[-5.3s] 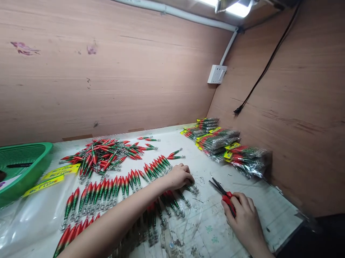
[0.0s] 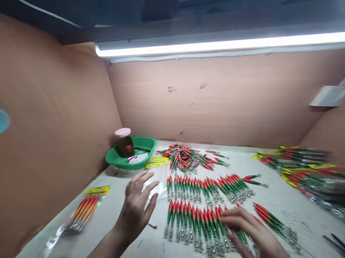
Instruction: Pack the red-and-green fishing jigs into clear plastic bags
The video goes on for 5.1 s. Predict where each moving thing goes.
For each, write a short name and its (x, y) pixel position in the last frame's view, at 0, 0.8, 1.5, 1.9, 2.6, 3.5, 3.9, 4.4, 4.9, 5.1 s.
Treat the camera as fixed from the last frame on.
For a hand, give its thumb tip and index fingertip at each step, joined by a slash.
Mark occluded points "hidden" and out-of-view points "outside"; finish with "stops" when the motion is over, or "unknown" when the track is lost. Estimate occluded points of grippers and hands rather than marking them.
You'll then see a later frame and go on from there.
red-and-green fishing jig: hidden hidden (210, 153) (204, 144) (265, 181) (287, 202) (274, 212) (267, 215) hidden hidden
red-and-green fishing jig: hidden (219, 154) (230, 154) (248, 161) (279, 180) (297, 205) (282, 214) (275, 215) hidden hidden
left hand: (153, 192)/(158, 184) (208, 167)/(210, 164) (212, 154)/(209, 152) (205, 138)/(203, 138) (267, 175)/(260, 171) (287, 202)/(285, 197) (266, 206)/(268, 208) (249, 196)/(254, 199) (212, 158)/(209, 157) (211, 156)/(208, 155)
right hand: (234, 217)/(227, 212) (216, 157)/(217, 155) (224, 149)/(224, 149) (242, 155)/(245, 156) (280, 175)/(273, 172) (275, 193)/(281, 196) (262, 200)/(266, 205) (261, 202)/(266, 205) (216, 161)/(216, 160) (215, 161)/(216, 160)

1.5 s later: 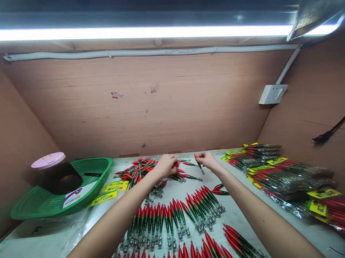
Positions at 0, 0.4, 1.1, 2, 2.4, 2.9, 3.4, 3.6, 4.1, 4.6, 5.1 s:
red-and-green fishing jig: (176, 166) (167, 158) (224, 214) (255, 219) (245, 232) (238, 239) hidden hidden hidden hidden hidden
red-and-green fishing jig: (198, 163) (214, 172) (238, 214) (265, 220) (253, 231) (246, 238) hidden hidden hidden hidden hidden
red-and-green fishing jig: hidden hidden hidden hidden hidden hidden hidden hidden (165, 162) (159, 152) (213, 191)
red-and-green fishing jig: hidden hidden hidden hidden hidden hidden (188, 176) (188, 176) (191, 174) (196, 176) (231, 195)
left hand: (179, 167)/(176, 165) (167, 150)/(167, 150) (225, 207)/(220, 195) (255, 220)/(253, 214) (236, 227)/(239, 230) (217, 220)/(224, 222) (179, 172)/(177, 171) (178, 169)/(176, 169) (167, 163)/(169, 162) (160, 152)/(160, 149) (217, 189)/(215, 182)
right hand: (192, 158)/(193, 158) (207, 165)/(210, 166) (237, 208)/(231, 199) (243, 209)/(249, 210) (233, 217)/(237, 221) (232, 221)/(236, 225) (185, 174)/(186, 172) (185, 174)/(186, 171) (186, 170)/(189, 170) (193, 174)/(195, 172) (226, 190)/(225, 187)

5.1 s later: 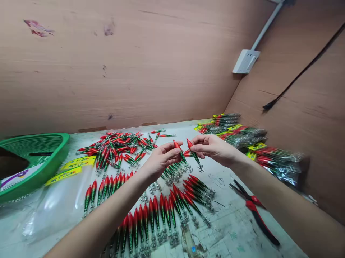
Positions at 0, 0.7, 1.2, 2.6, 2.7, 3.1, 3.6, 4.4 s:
red-and-green fishing jig: (180, 152) (206, 167) (207, 171) hidden hidden hidden hidden hidden
red-and-green fishing jig: (194, 153) (212, 163) (212, 172) hidden hidden hidden hidden hidden
red-and-green fishing jig: hidden hidden hidden (139, 131) (138, 137) (144, 151) (181, 174) (212, 189)
red-and-green fishing jig: (156, 132) (156, 132) (156, 132) (156, 132) (154, 133) (160, 141) (191, 167) (215, 184)
left hand: (183, 150)/(183, 145) (209, 161)/(200, 163) (208, 173)/(203, 170) (143, 128)/(138, 128) (141, 132)/(135, 132) (144, 147)/(142, 139) (180, 167)/(177, 158) (216, 181)/(204, 174)
right hand: (190, 149)/(191, 148) (210, 159)/(206, 158) (198, 165)/(200, 167) (155, 136)/(156, 133) (152, 135)/(152, 132) (152, 133)/(153, 131) (182, 154)/(182, 156) (213, 173)/(208, 172)

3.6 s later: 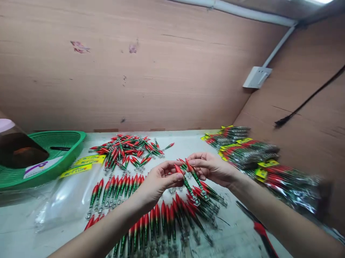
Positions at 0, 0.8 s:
red-and-green fishing jig: (185, 182) (216, 202)
red-and-green fishing jig: (196, 177) (238, 208)
left hand: (185, 175)/(182, 165) (221, 195)/(209, 186)
right hand: (188, 162)/(188, 164) (218, 185)/(213, 183)

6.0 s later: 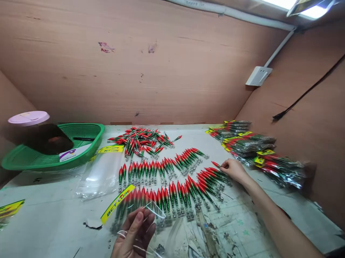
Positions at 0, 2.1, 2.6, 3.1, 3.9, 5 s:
clear plastic bag with yellow header: (135, 217) (146, 212) (137, 223) (140, 218) (138, 220) (139, 227)
red-and-green fishing jig: (220, 168) (166, 241) (155, 233) (149, 229) (145, 211) (134, 226)
left hand: (147, 214)/(140, 210) (156, 218)/(155, 211) (156, 226)/(159, 217) (131, 214)/(144, 199) (139, 217)/(150, 203) (138, 213)/(149, 206)
right hand: (218, 165)/(223, 168) outside/(181, 239) (182, 247)/(174, 235) (176, 247)/(170, 237) (168, 231)/(161, 224) (228, 218)/(229, 212)

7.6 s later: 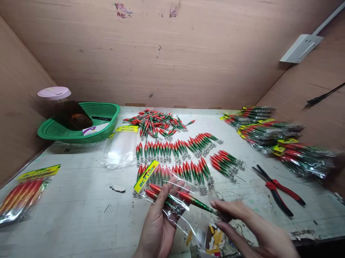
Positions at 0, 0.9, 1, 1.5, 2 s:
red-and-green fishing jig: (160, 201) (161, 206) (160, 206) (160, 207) (162, 209)
red-and-green fishing jig: (165, 195) (166, 200) stops
red-and-green fishing jig: (195, 202) (173, 188) (173, 192) (176, 188) (172, 194)
left hand: (166, 187)/(171, 179) (172, 192)/(176, 183) (171, 191)/(173, 181) (172, 191)/(175, 182) (173, 193)/(179, 186)
right hand: (221, 225)/(215, 204) (200, 213)/(193, 209) (201, 210)/(198, 207) (199, 210)/(198, 210) (198, 209)/(193, 210)

